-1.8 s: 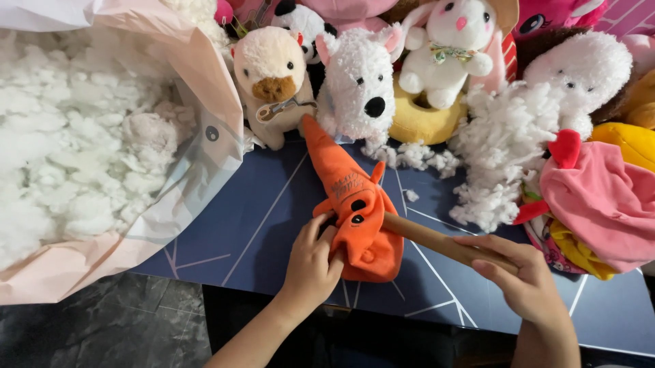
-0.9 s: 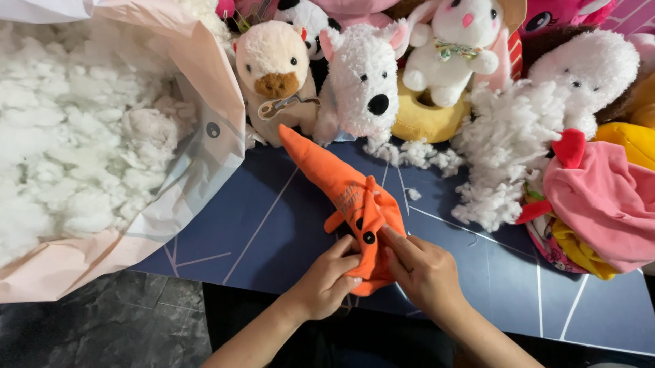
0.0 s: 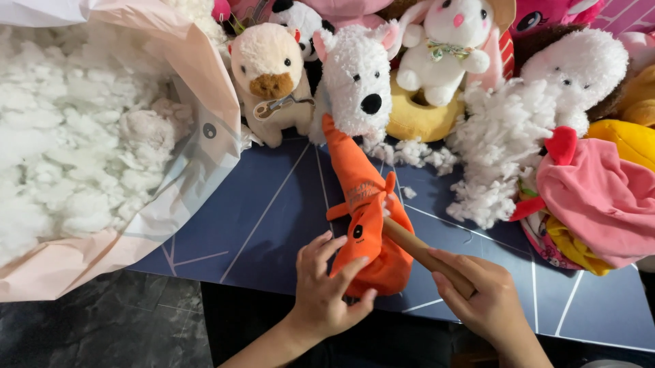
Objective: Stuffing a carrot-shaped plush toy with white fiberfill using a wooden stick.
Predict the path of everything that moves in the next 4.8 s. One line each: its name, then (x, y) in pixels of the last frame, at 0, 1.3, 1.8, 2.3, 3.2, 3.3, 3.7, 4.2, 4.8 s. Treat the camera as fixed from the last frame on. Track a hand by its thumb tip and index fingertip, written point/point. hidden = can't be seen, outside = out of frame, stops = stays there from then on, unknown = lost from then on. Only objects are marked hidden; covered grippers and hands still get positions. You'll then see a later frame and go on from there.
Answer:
orange carrot plush toy: (366, 204) (347, 214) (348, 211) (356, 213) (355, 226) (348, 227) (329, 237) (351, 214) (358, 214)
wooden stick: (422, 252) (395, 262) (388, 246) (405, 269) (408, 269) (400, 269) (373, 255) (394, 238) (428, 261)
left hand: (373, 287)/(365, 260) (333, 288)/(344, 297) (341, 290)/(341, 301) (366, 285)/(339, 250) (361, 296)/(355, 292) (354, 296)/(347, 293) (342, 293)/(330, 286) (353, 276)/(348, 276) (349, 265)/(367, 232)
right hand: (438, 275)/(431, 253) (411, 274)/(397, 262) (399, 260)/(393, 246) (414, 289)/(407, 255) (436, 306)/(422, 279) (424, 303)/(412, 277) (395, 284)/(378, 259) (413, 261)/(402, 238) (464, 289)/(448, 270)

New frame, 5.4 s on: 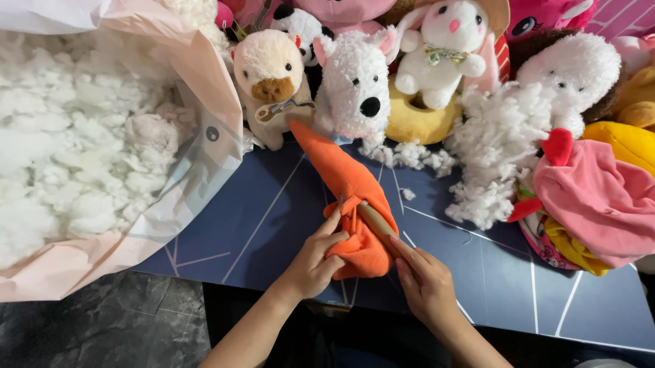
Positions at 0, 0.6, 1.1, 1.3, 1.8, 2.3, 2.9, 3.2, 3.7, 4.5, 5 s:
orange carrot plush toy: (354, 202) (351, 202) (359, 210) (355, 216) (359, 209) (357, 201) (354, 202) (353, 196) (354, 197) (353, 190) (347, 198)
wooden stick: (381, 228) (386, 212) (409, 225) (404, 227) (398, 221) (385, 199) (395, 213) (404, 220) (410, 242) (376, 205) (390, 238)
left hand: (342, 256)/(354, 256) (353, 249)/(363, 221) (301, 189)/(287, 173) (300, 164)/(299, 154) (321, 144)/(331, 147) (341, 152)/(349, 160) (319, 142)/(317, 143) (303, 152)/(326, 142) (321, 157)/(349, 160) (332, 162)/(361, 167) (302, 145)/(342, 150)
right hand: (401, 261)/(394, 237) (407, 224)/(394, 212) (430, 227)/(409, 217) (424, 229)/(403, 221) (416, 231)/(399, 218) (387, 215)/(380, 186) (403, 229)/(400, 205) (420, 232)/(408, 237) (426, 257)/(416, 254) (375, 218)/(382, 205) (401, 259)/(398, 240)

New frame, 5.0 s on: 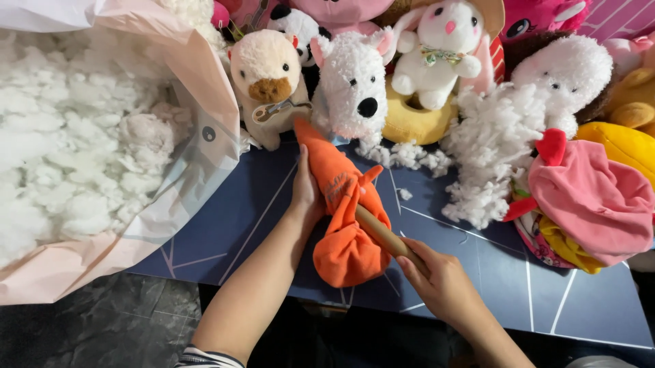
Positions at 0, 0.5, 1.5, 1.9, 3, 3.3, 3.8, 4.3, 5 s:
orange carrot plush toy: (346, 199) (346, 201) (355, 200) (352, 213) (355, 206) (350, 203) (329, 195) (332, 205) (339, 201)
wooden stick: (389, 239) (390, 234) (384, 222) (387, 234) (389, 219) (389, 223) (410, 227) (448, 236) (396, 232)
left hand: (301, 146)/(340, 151) (302, 140)/(346, 157) (360, 181)/(363, 175) (305, 144)/(314, 140) (330, 154)/(332, 147) (315, 143)/(310, 137) (279, 140)/(290, 132) (285, 144)/(326, 150) (301, 147)/(321, 137)
right hand: (401, 260)/(397, 241) (409, 265)/(402, 243) (393, 241)/(390, 217) (407, 257)/(399, 235) (398, 227)/(391, 204) (396, 241)/(395, 216) (443, 253)/(432, 239) (479, 252)/(456, 267) (419, 252)/(412, 236)

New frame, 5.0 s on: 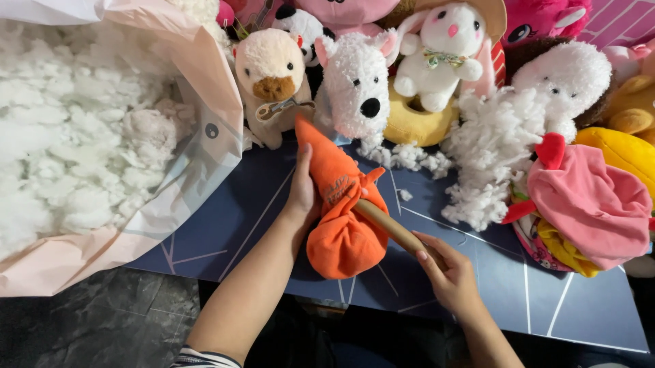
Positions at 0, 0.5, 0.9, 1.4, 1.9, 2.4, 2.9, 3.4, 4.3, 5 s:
orange carrot plush toy: (341, 199) (348, 199) (348, 197) (345, 206) (351, 203) (351, 204) (353, 207) (363, 207) (346, 202) (347, 203)
wooden stick: (397, 231) (370, 219) (374, 212) (389, 231) (386, 219) (381, 219) (378, 218) (394, 215) (433, 249) (441, 207)
left hand: (305, 144)/(324, 135) (343, 165)/(328, 148) (341, 160)/(321, 147) (297, 137)/(306, 147) (311, 145)/(320, 150) (321, 146)/(314, 138) (344, 161)/(343, 162) (357, 163)/(351, 158) (299, 134)/(301, 129) (337, 156)/(333, 151)
right hand: (419, 251)/(412, 236) (382, 240)/(378, 216) (377, 223)/(375, 200) (409, 254)/(405, 231) (404, 246)/(401, 224) (394, 237)/(390, 216) (385, 227)/(382, 207) (403, 218)/(393, 208) (462, 266)/(450, 247) (453, 232)/(464, 212)

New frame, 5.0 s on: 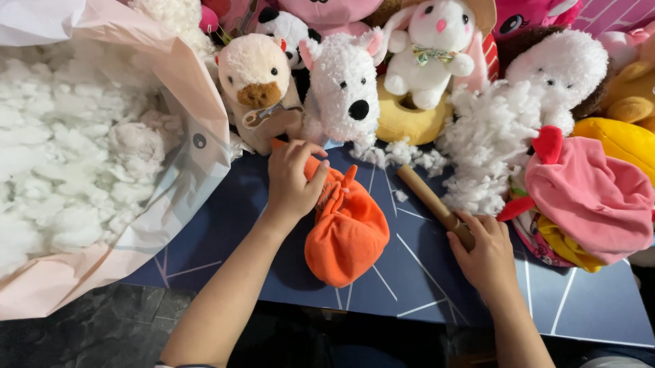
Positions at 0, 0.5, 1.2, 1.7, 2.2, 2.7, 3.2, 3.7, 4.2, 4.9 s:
orange carrot plush toy: (340, 210) (327, 210) (329, 201) (330, 200) (332, 194) (331, 227) (335, 213) (331, 199) (330, 202) (332, 207)
small white fiberfill tuft: (369, 154) (369, 154) (369, 154) (369, 154) (369, 154) (369, 154) (369, 154) (369, 154) (369, 154) (369, 170)
left hand: (327, 162)/(324, 157) (327, 167)/(322, 168) (317, 168)/(315, 173) (314, 164)/(312, 168) (301, 158)/(302, 159) (324, 185)/(331, 186) (313, 145)/(302, 144) (307, 139)/(292, 125) (330, 157)/(297, 125) (312, 146)/(300, 129)
right hand: (451, 233)/(461, 212) (334, 265)/(331, 235) (358, 214)/(354, 214) (330, 239)/(347, 213) (398, 221)/(401, 227) (343, 235)/(340, 232) (336, 250)/(346, 194) (360, 214)/(345, 187) (356, 212)/(348, 206) (377, 174)/(378, 173)

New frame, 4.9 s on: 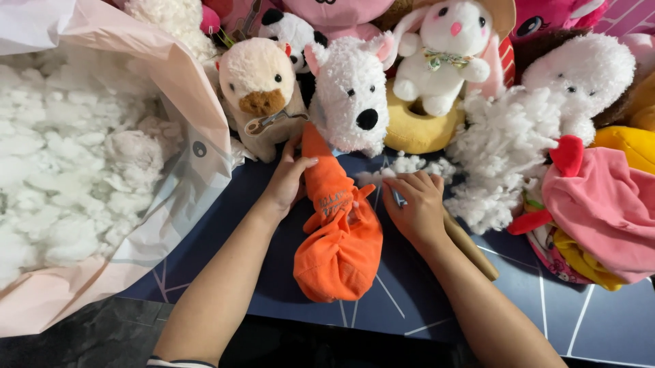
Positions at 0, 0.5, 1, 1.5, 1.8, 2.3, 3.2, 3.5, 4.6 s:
small white fiberfill tuft: (408, 164) (408, 164) (408, 164) (408, 164) (408, 164) (408, 164) (408, 164) (408, 164) (396, 173)
left hand: (316, 154)/(304, 135) (319, 154)/(298, 132) (319, 154)/(297, 133) (325, 155)/(300, 133) (317, 147)/(297, 128) (314, 141)/(295, 124) stops
right hand: (383, 185)/(384, 183) (381, 204)/(384, 184) (375, 201)/(371, 195) (353, 218)/(350, 215) (367, 231)/(367, 238) (350, 241)/(360, 248) (348, 248)/(367, 242) (353, 238)/(364, 241) (404, 185)/(396, 173)

